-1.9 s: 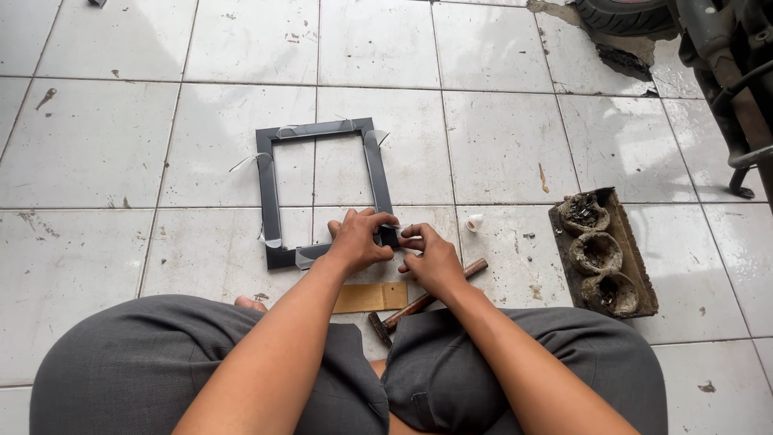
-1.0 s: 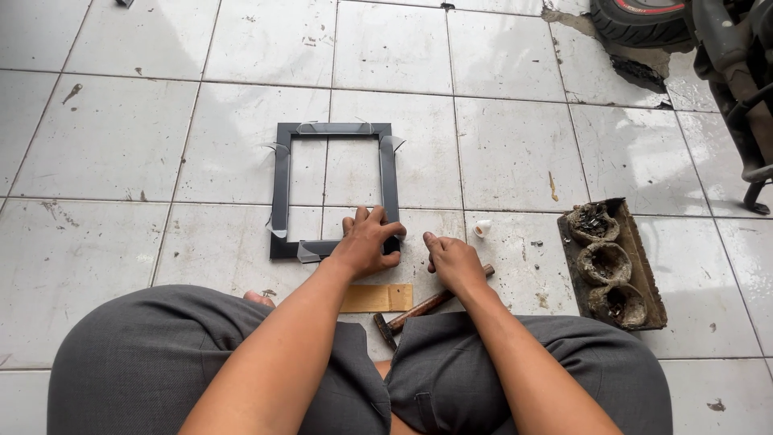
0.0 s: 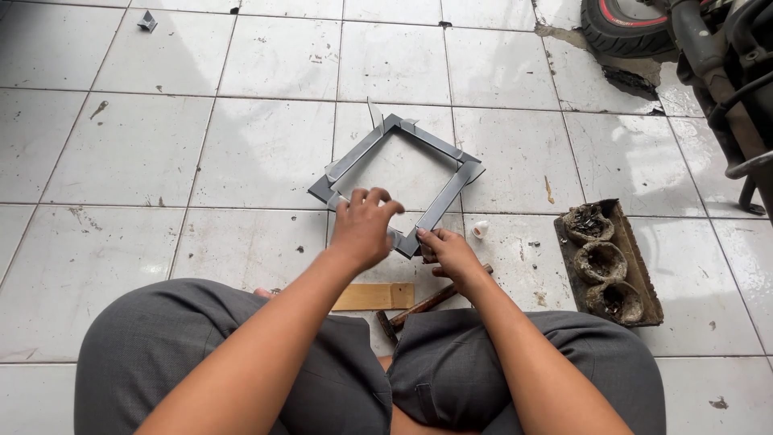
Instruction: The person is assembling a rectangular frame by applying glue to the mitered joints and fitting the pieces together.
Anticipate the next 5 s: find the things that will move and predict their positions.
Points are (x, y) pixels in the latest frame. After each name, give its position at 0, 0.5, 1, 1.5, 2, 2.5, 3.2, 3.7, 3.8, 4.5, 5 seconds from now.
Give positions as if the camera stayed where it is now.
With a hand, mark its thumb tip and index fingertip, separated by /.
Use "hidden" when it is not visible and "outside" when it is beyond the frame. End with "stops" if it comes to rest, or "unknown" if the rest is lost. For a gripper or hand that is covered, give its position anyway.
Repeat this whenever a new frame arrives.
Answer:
dark gray picture frame: (396, 185) (396, 181) (447, 119) (485, 182) (474, 197) (480, 222) (490, 235) (472, 247) stops
small white glue bottle: (479, 230) (479, 230) (479, 230) (479, 230) (479, 230) (469, 212) (433, 236) (433, 235) (433, 235) (430, 235) (443, 228)
left hand: (382, 235)/(397, 213) (378, 200)/(354, 214) (387, 221)/(362, 153) (398, 232)/(396, 190) (393, 237)/(394, 203) (392, 243)/(401, 211) stops
right hand: (421, 231)/(422, 245) (423, 224)/(424, 230) (417, 225)/(426, 224) (404, 238)/(413, 239) (489, 218)/(483, 200) (459, 221)/(456, 211) (429, 246)/(422, 239) (424, 241)/(421, 239) (422, 242)/(421, 241) (421, 242)/(427, 252) (436, 234)/(438, 234)

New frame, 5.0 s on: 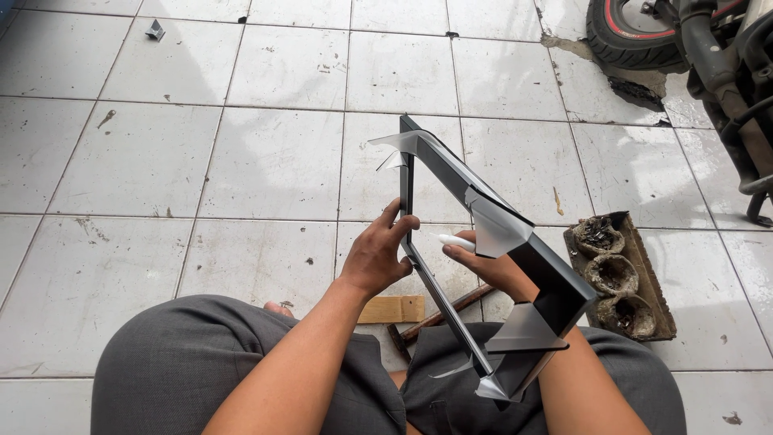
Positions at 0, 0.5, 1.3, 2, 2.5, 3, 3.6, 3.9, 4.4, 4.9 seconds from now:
dark gray picture frame: (487, 257) (478, 245) (335, 285) (332, 285) (331, 286) (327, 285) (338, 278) (421, 204) (437, 156) (433, 150)
small white glue bottle: (457, 242) (456, 243) (458, 239) (453, 241) (453, 241) (471, 230) (496, 242) hidden hidden hidden
left hand: (402, 257)/(415, 228) (402, 257)/(411, 224) (417, 254)/(406, 227) (422, 252)/(407, 225) (420, 252)/(407, 225) (418, 251)/(403, 224) (412, 248)/(396, 227) (370, 264)/(362, 237) (408, 204)/(383, 224) (358, 152)/(376, 198)
right hand: (450, 249)/(451, 248) (442, 251)/(444, 245) (447, 247)/(446, 245) (446, 249)/(446, 251) (445, 248)/(446, 257) (464, 231)/(465, 234) (512, 247)/(532, 226) (549, 222)/(460, 217) (492, 209)/(476, 201) (488, 232)/(483, 210)

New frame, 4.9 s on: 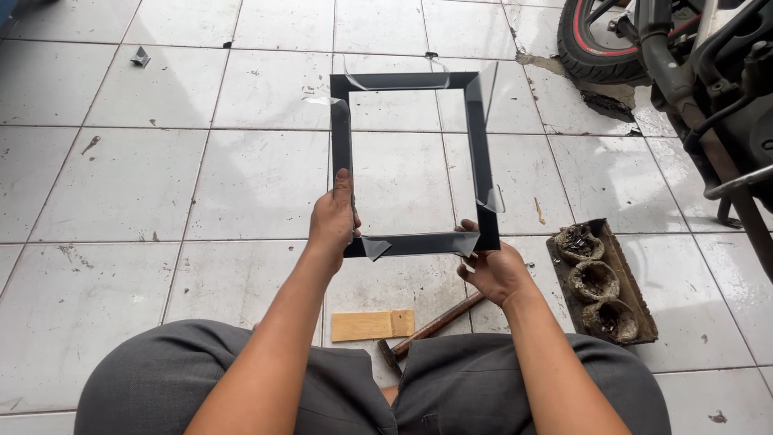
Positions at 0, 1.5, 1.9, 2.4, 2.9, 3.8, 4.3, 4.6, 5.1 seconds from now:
dark gray picture frame: (413, 164) (460, 168) (469, 211) (485, 229) (474, 264) (480, 264) (481, 263) (481, 263) (449, 257)
small white glue bottle: hidden hidden hidden (476, 244) (434, 256) (428, 255) (427, 255) (427, 255) (437, 245)
left hand: (340, 170)/(359, 213) (401, 257)/(393, 193) (400, 249)/(391, 223) (386, 262)/(398, 231) (393, 265)/(407, 237) (394, 264)/(409, 237) (394, 264)/(408, 237) (393, 265)/(408, 236) (392, 260)/(400, 230)
right hand: (471, 242)/(466, 220) (417, 256)/(425, 237) (433, 261)/(426, 244) (469, 248)/(473, 243) (424, 265)/(425, 261) (420, 264)/(422, 260) (416, 264)/(420, 263) (417, 264)/(419, 261) (427, 254)/(429, 247)

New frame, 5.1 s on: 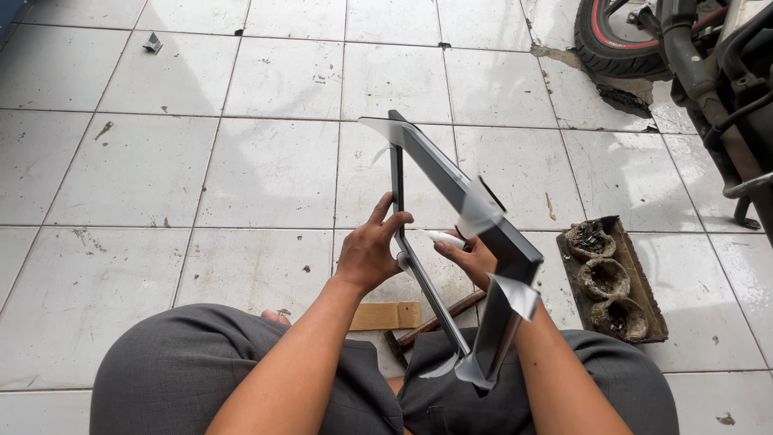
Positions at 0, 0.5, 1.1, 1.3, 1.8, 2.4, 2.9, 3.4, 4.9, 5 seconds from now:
dark gray picture frame: (459, 251) (368, 254) (315, 265) stops
small white glue bottle: (446, 239) (453, 237) (456, 230) (454, 233) (453, 232) (451, 232) (456, 232) (456, 233) (498, 232) (496, 240)
left hand: (401, 253)/(410, 223) (412, 253)/(403, 219) (416, 251)/(406, 215) (423, 253)/(407, 215) (420, 253)/(407, 216) stops
right hand: (436, 248)/(438, 241) (440, 242)/(441, 238) (447, 235)/(448, 233) (443, 239)/(446, 237) (444, 240)/(446, 239) (443, 240)/(444, 239) (447, 234)/(447, 239) (444, 235)/(447, 237) (490, 239)/(497, 230) (487, 248)/(492, 235)

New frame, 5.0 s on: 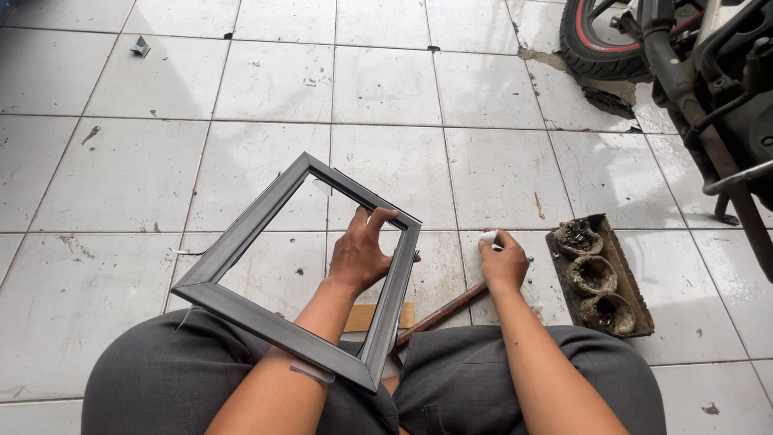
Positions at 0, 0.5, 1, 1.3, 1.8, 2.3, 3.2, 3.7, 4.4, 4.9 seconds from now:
dark gray picture frame: (306, 267) (317, 269) (310, 260) (435, 147) (445, 172) (447, 180) (365, 148) (363, 167) (361, 175) (361, 176)
flat wooden slat: (366, 317) (366, 317) (366, 317) (366, 317) (366, 317) (366, 317) (375, 289) (401, 238) (397, 247) (399, 254)
left hand: (409, 251)/(398, 215) (419, 257)/(409, 220) (412, 240)/(397, 215) (414, 250)/(386, 226) (426, 239)/(405, 224) (402, 220)/(366, 201) (372, 173)/(375, 169) (373, 195)/(373, 189) (380, 222)/(371, 210) (375, 224)/(371, 213)
right hand: (480, 247)/(486, 233) (466, 222)/(484, 209) (439, 228)/(437, 237) (419, 232)/(413, 228) (459, 205)/(452, 217) (464, 203)/(450, 204) (393, 296)/(402, 278) (427, 252)/(423, 242) (432, 262)/(412, 248) (425, 273)/(419, 248)

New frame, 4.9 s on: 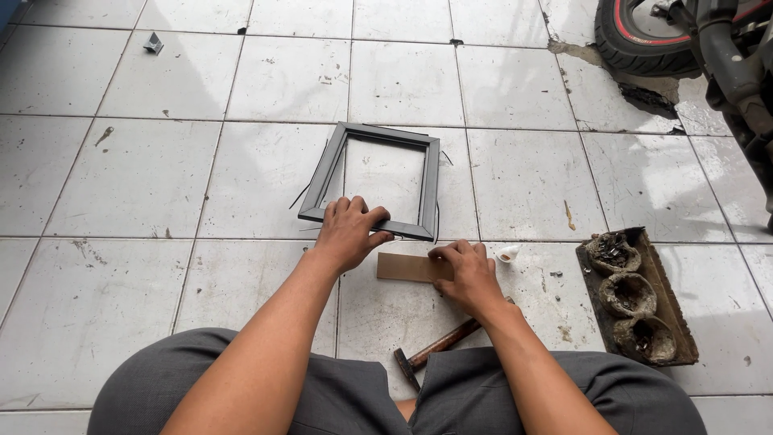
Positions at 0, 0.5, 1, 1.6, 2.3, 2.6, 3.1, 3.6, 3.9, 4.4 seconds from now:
dark gray picture frame: (374, 181) (374, 184) (398, 198) (402, 194) (413, 192) (424, 195) stops
flat wooden slat: (415, 268) (423, 274) (426, 271) (414, 269) (452, 265) stops
dirty three-cup nail tray: (634, 296) (634, 296) (634, 296) (634, 296) (634, 296) (634, 296) (651, 284) (653, 287) (665, 290) (698, 297)
left hand: (389, 232)/(385, 220) (388, 237)/(385, 224) (378, 256)/(388, 244) (375, 249)/(393, 241) (428, 287)/(429, 274) (418, 292)/(423, 268) (424, 299)/(421, 283) (426, 306)/(419, 290) stops
right hand: (440, 284)/(433, 258) (444, 282)/(436, 258) (448, 281)/(446, 253) (435, 279)/(444, 261) (605, 225)/(607, 227) (653, 273)/(651, 272) (623, 285)/(625, 274) (620, 283)/(620, 276) (636, 281)/(633, 283) (593, 271)/(588, 272)

